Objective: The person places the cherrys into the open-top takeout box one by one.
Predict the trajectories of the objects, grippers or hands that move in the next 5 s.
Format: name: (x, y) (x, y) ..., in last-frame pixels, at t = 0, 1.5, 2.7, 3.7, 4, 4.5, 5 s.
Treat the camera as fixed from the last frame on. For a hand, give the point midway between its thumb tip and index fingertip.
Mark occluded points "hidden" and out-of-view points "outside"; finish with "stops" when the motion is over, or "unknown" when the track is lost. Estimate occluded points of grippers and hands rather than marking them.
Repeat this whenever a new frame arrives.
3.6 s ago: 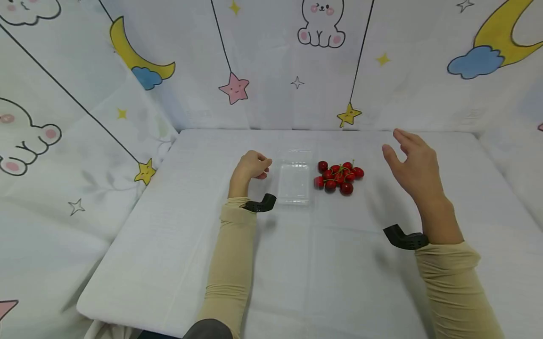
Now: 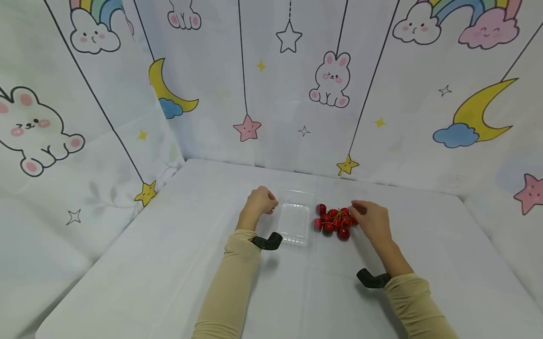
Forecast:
single red cherry: (353, 220) (352, 218) (352, 212) (336, 207) (322, 213) (313, 219) (310, 219)
right hand: (354, 206) (352, 206) (356, 201) (340, 197) (327, 203) (315, 212) (311, 214)

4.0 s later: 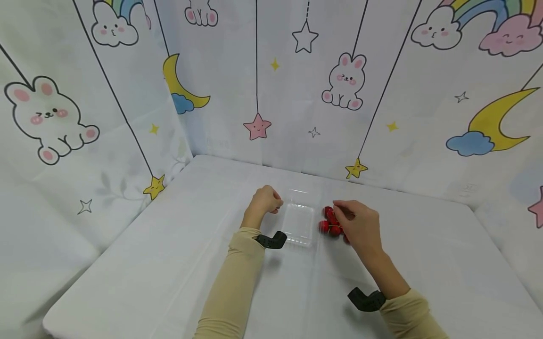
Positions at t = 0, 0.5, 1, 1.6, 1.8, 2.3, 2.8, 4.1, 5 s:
single red cherry: (330, 216) (321, 221) (318, 221) (313, 223) (311, 225) (310, 226) (309, 226) stops
right hand: (337, 206) (325, 214) (321, 216) (317, 219) (316, 220) (315, 222) (314, 222) (310, 228) (308, 230)

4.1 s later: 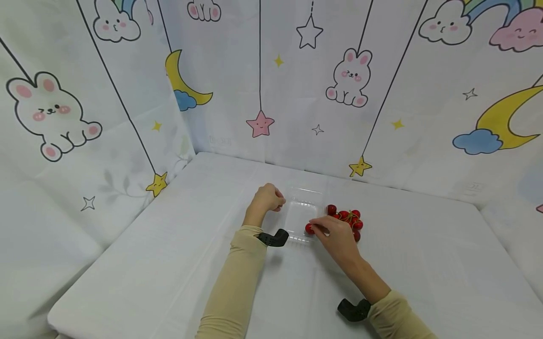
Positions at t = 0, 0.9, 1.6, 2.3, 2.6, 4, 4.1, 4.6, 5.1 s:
right hand: (313, 227) (311, 229) (312, 230) (311, 231) (311, 231) (317, 226) (320, 224) (332, 215) (345, 210)

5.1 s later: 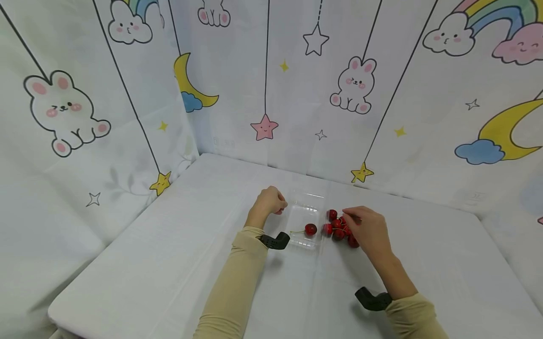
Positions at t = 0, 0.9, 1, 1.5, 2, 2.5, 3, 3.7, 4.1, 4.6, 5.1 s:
right hand: (346, 214) (363, 216) (362, 217) (359, 222) stops

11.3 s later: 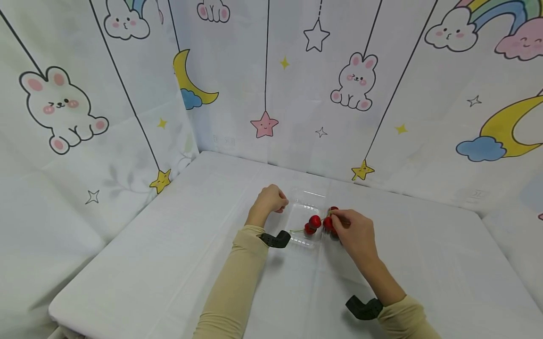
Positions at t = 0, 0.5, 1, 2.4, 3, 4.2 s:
pair of red cherries: (322, 222) (319, 223) (314, 223) (312, 227) (310, 224) (308, 224)
right hand: (334, 215) (331, 217) (329, 219) (322, 227) (321, 228) (354, 218)

